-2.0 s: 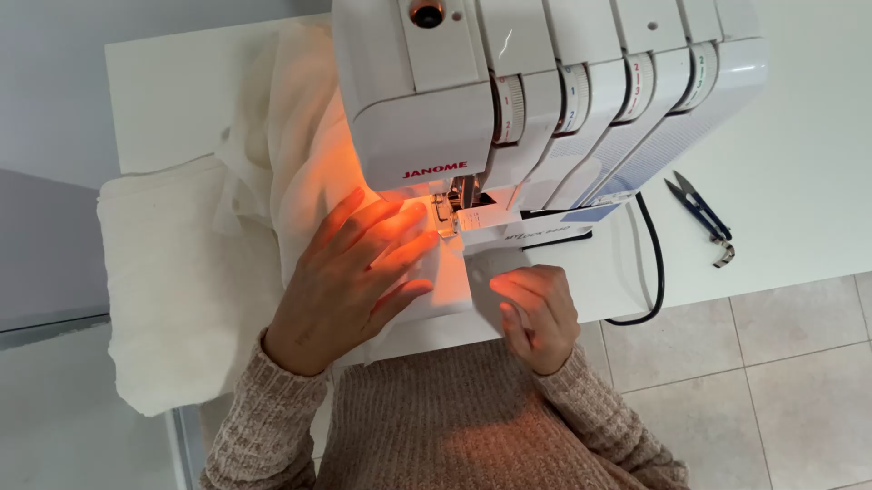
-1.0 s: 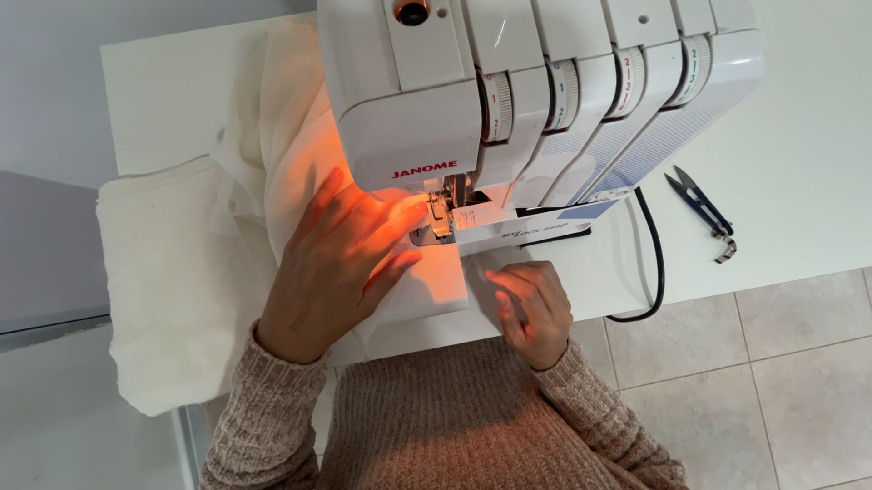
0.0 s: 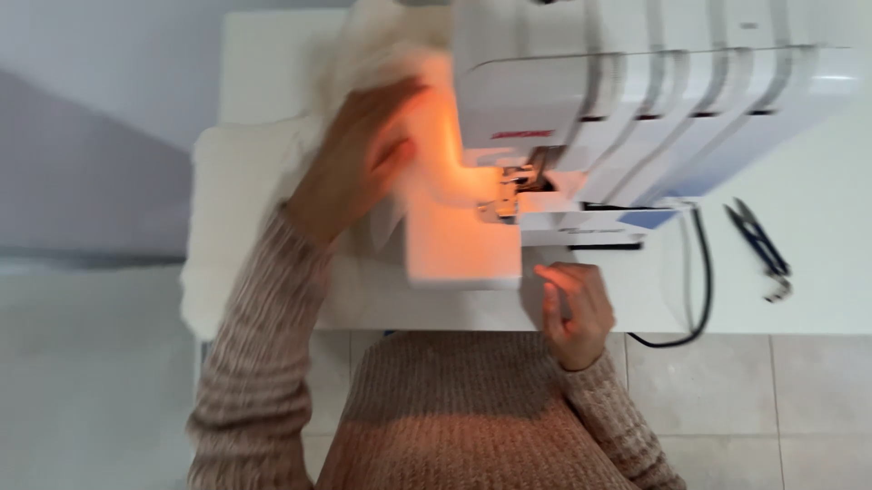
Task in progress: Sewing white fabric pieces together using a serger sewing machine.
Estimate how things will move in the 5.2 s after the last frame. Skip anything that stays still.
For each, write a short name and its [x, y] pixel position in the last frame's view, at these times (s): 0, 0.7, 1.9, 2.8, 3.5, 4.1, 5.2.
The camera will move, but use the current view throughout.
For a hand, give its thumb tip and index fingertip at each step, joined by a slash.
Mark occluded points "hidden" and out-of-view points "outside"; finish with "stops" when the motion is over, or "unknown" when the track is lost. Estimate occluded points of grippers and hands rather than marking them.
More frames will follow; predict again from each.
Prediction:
bunch of sewn white fabric: [381, 95] [398, 98] [403, 18] [371, 105] [340, 86] stops
left hand: [405, 150]/[430, 94] [409, 187]/[361, 51] outside [369, 110]/[379, 44] [475, 176]/[459, 165] [477, 169]/[461, 160] [459, 118]/[476, 76]
right hand: [545, 282]/[542, 270] [554, 285]/[550, 278] [626, 272]/[624, 265] [623, 274]/[622, 266] [773, 250]/[795, 229] [742, 248]/[759, 226] [767, 249]/[773, 235]

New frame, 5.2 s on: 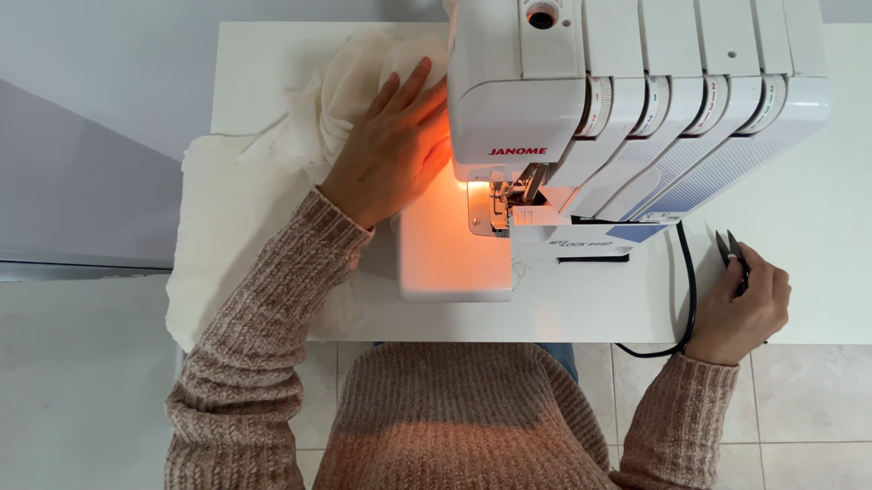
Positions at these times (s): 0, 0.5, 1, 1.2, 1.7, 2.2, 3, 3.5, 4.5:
bunch of sewn white fabric: [337, 106] [337, 106] [337, 106] [337, 106] [337, 106] [332, 107] [258, 34] outside [826, 157]
dark blue thread snips: [734, 261] [746, 266] [557, 282] [512, 230] [491, 194] [493, 223] [791, 314] [801, 297] [819, 268]
left hand: [448, 138]/[463, 100] [436, 119]/[452, 76] [458, 151]/[455, 140] [466, 140]/[459, 139] [458, 161]/[445, 171] [401, 126]/[401, 143] [223, 1]/outside outside outside
right hand: [737, 261]/[742, 247] [748, 266]/[755, 246] [540, 282]/[560, 235] [514, 239]/[537, 229] [484, 204]/[519, 199] [487, 234]/[515, 235] [763, 298]/[786, 304] [688, 254]/[696, 253] [782, 257]/[780, 267]

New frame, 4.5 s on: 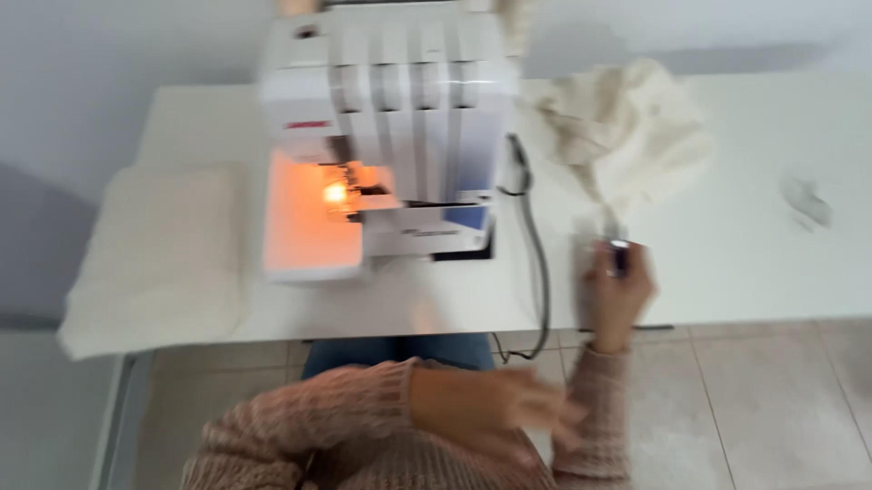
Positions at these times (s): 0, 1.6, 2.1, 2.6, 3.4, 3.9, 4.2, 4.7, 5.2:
dark blue thread snips: [617, 249] hidden hidden [530, 273] stops
white fabric piece: [161, 259] [69, 276] [81, 286] outside [191, 336] [212, 295] [203, 280] [223, 258] [231, 248]
left hand: [528, 466]/[569, 444] [178, 350]/[165, 343] [165, 345]/[159, 337] outside [170, 302]/[182, 283] [297, 298]/[298, 260] [294, 299]/[302, 261] [304, 294]/[307, 251] [311, 284]/[314, 247]

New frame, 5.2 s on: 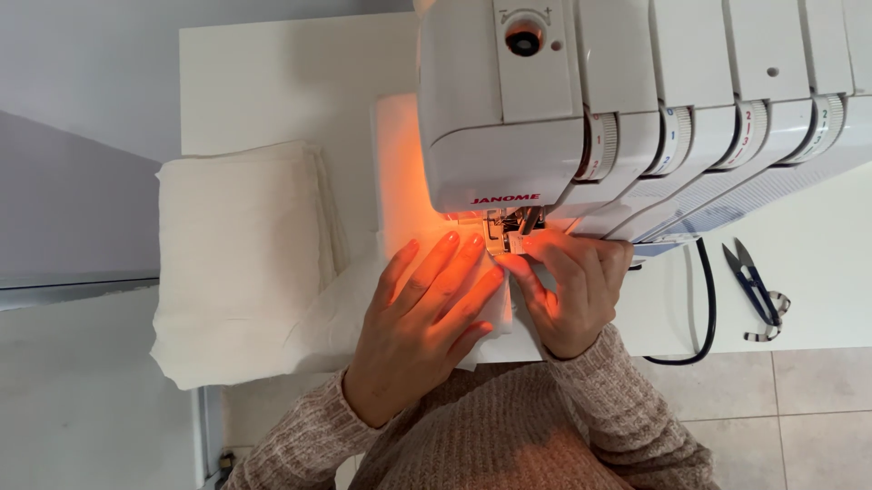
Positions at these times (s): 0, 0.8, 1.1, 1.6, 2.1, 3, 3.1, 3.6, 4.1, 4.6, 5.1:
white fabric piece: [416, 299] [418, 304] [418, 306] [418, 298] [420, 294] [417, 273] [418, 273] [419, 265] [421, 258] [421, 254] [419, 247]
left hand: [494, 320]/[496, 271] [472, 309]/[482, 270] [476, 307]/[484, 273] [480, 308]/[485, 265] [475, 319]/[479, 283] [464, 303]/[476, 253] [465, 304]/[475, 253] [469, 303]/[474, 242] [464, 310]/[476, 275] [458, 299]/[473, 257] [463, 298]/[475, 255]
right hand: [506, 253]/[538, 246] [484, 344]/[481, 333] [486, 339]/[484, 321] [489, 330]/[486, 310] [490, 328]/[490, 306] [493, 333]/[495, 315] [493, 332]/[495, 316] [483, 343]/[483, 322] stops

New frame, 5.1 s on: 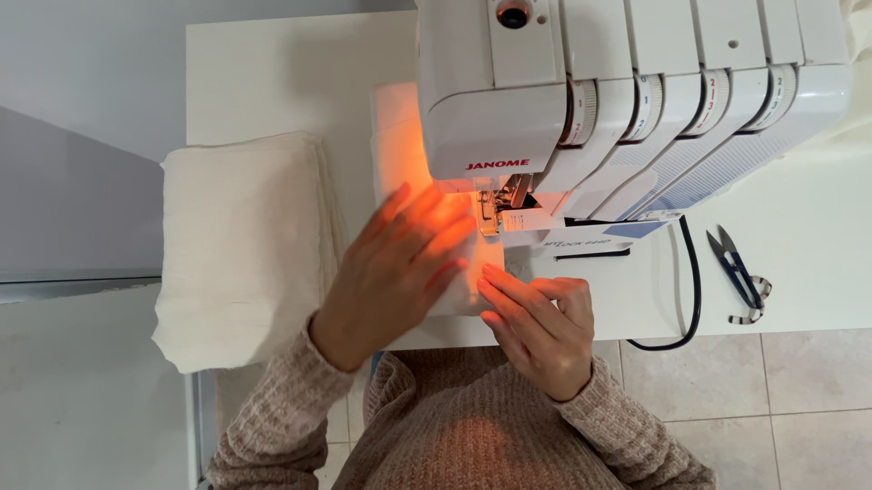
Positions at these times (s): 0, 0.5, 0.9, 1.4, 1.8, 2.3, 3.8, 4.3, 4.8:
white fabric piece: [420, 218] [420, 211] [419, 208] [418, 207] [418, 203] [418, 199] [416, 192] stops
left hand: [462, 265]/[473, 223] [467, 278]/[473, 230] [462, 267]/[468, 214] [461, 258]/[469, 211] [468, 287]/[475, 243] [463, 278]/[472, 231] [467, 292]/[474, 259] [465, 288]/[464, 257] [464, 284]/[467, 246]
right hand: [483, 308]/[485, 289] [484, 310]/[484, 291] [485, 308]/[486, 292] [486, 310]/[483, 292] [486, 308]/[485, 291] [488, 305]/[489, 291] [485, 288]/[487, 268] [490, 285]/[491, 261] [493, 280]/[495, 259]

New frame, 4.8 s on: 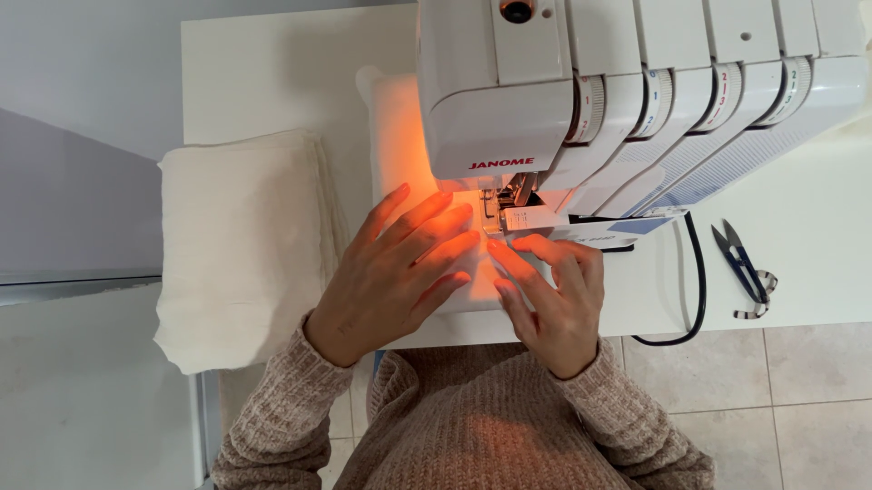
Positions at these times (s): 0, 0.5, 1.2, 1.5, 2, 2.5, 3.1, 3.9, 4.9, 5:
white fabric piece: [416, 184] [415, 183] [414, 174] [411, 169] [421, 161] [421, 133] stops
white fabric piece: [241, 250] [241, 250] [241, 250] [241, 250] [241, 250] [250, 253] [251, 257] [235, 257] [357, 342] [370, 330]
left hand: [468, 283]/[471, 245] [471, 281]/[475, 239] [467, 266]/[476, 221] [435, 245]/[434, 183] [384, 192]/[396, 135] [322, 350]/[309, 339] [317, 348]/[311, 344] [277, 345]/[280, 343] [230, 303]/[191, 280] [276, 262]/[255, 229]
right hand: [497, 279]/[498, 257] [498, 274]/[500, 249] [542, 297]/[539, 302] [548, 285]/[544, 294] [557, 282]/[549, 288] [569, 273]/[562, 289] [574, 269]/[565, 284] [299, 349]/[273, 322] [478, 250]/[500, 258] [483, 230]/[504, 237]

